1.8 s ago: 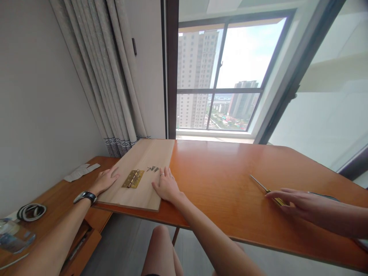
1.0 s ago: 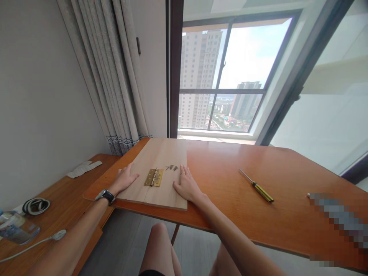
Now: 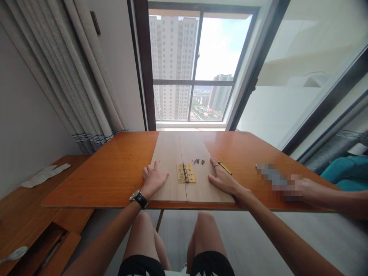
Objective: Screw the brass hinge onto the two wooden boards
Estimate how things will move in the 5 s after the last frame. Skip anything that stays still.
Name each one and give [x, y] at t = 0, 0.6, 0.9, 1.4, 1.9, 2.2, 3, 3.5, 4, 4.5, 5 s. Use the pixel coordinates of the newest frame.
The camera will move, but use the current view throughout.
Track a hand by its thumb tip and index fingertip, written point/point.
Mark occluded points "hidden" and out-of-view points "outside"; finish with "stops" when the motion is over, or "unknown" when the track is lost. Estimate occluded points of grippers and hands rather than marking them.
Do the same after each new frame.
brass hinge: [186, 173] [186, 173] [186, 173] [188, 174] [187, 174] [186, 174] [188, 153] [191, 153] [184, 152] [185, 148] [185, 148]
left hand: [167, 174]/[158, 163] [169, 172]/[160, 161] [169, 174]/[162, 164] [186, 186]/[188, 161] [185, 186]/[183, 166] [187, 181]/[183, 165] [192, 153]/[191, 149] [191, 154]/[191, 152] [185, 148]/[180, 147] stops
right hand: [209, 176]/[209, 158] [212, 176]/[212, 155] [212, 176]/[210, 155] [194, 183]/[190, 161] [190, 187]/[183, 158] [188, 186]/[180, 153] [187, 149]/[184, 148] [188, 149]/[184, 145] [189, 151]/[189, 151] [186, 154]/[186, 151] [186, 152]/[185, 149]

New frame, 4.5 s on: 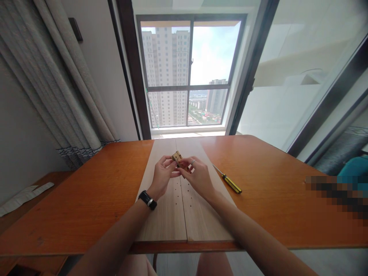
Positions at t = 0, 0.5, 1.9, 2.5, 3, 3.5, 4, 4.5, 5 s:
brass hinge: [179, 159] [179, 159] [181, 168] [182, 166] [178, 159] [180, 164] [182, 169] stops
right hand: [179, 169]/[179, 165] [179, 167]/[178, 162] [185, 164]/[181, 164] [183, 165]/[182, 163] [180, 168]/[178, 162] [183, 164]/[180, 157] [184, 165]/[178, 160] stops

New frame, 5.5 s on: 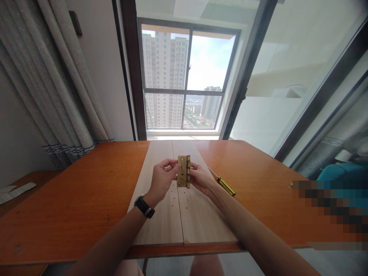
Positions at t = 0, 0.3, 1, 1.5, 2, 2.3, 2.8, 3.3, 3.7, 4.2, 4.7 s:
brass hinge: [184, 171] [179, 168] [182, 168] [178, 164] [178, 165] [174, 163] [175, 163] [175, 162] [178, 162] [179, 170] [184, 173]
left hand: [183, 165]/[180, 164] [180, 165]/[178, 164] [183, 169]/[180, 161] [177, 165]/[178, 162] [177, 164]/[173, 165] [176, 164]/[171, 165] [174, 162]/[172, 161] [173, 161]/[172, 161] [173, 161]/[173, 162] [177, 167]/[179, 168] [181, 171]/[184, 176]
right hand: [183, 167]/[179, 164] [183, 166]/[178, 161] [183, 164]/[182, 159] [180, 168]/[180, 160] [180, 167]/[182, 164] [175, 173]/[178, 164] [171, 178]/[174, 163] [172, 175]/[176, 159] [185, 165]/[180, 162] stops

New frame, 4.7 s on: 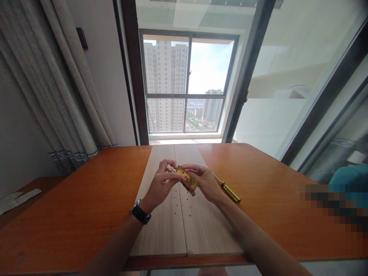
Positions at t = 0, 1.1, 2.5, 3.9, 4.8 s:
brass hinge: [186, 179] [179, 174] [182, 205] stops
left hand: [183, 178]/[186, 182] [176, 168]/[172, 175] [180, 227]/[177, 191] [179, 234]/[179, 186] [176, 228]/[178, 187]
right hand: [185, 173]/[181, 171] [184, 172]/[187, 182] [192, 221]/[184, 210] [197, 223]/[190, 210] [197, 221]/[190, 207]

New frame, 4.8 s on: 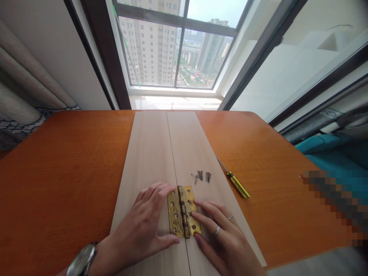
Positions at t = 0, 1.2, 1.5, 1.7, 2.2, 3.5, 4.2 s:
brass hinge: [184, 212] [183, 227] [183, 221] [183, 217] [183, 211] stops
left hand: [174, 237]/[176, 191] [179, 267]/[176, 211] [173, 252]/[175, 202] [172, 244]/[176, 198] [170, 236]/[174, 192] [170, 234]/[173, 197] [170, 232]/[173, 196]
right hand: [201, 233]/[193, 217] [200, 243]/[195, 231] [203, 239]/[195, 227] [202, 235]/[195, 222] [201, 230]/[194, 216] stops

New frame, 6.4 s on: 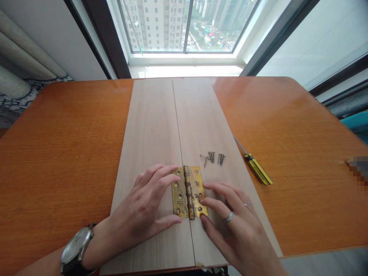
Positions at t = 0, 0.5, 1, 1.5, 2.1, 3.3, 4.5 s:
right hand: [209, 213]/[202, 206] [209, 213]/[202, 205] [209, 213]/[202, 206] [209, 213]/[202, 205] [210, 215]/[203, 206] [209, 214]/[202, 206] [254, 166]/[253, 155]

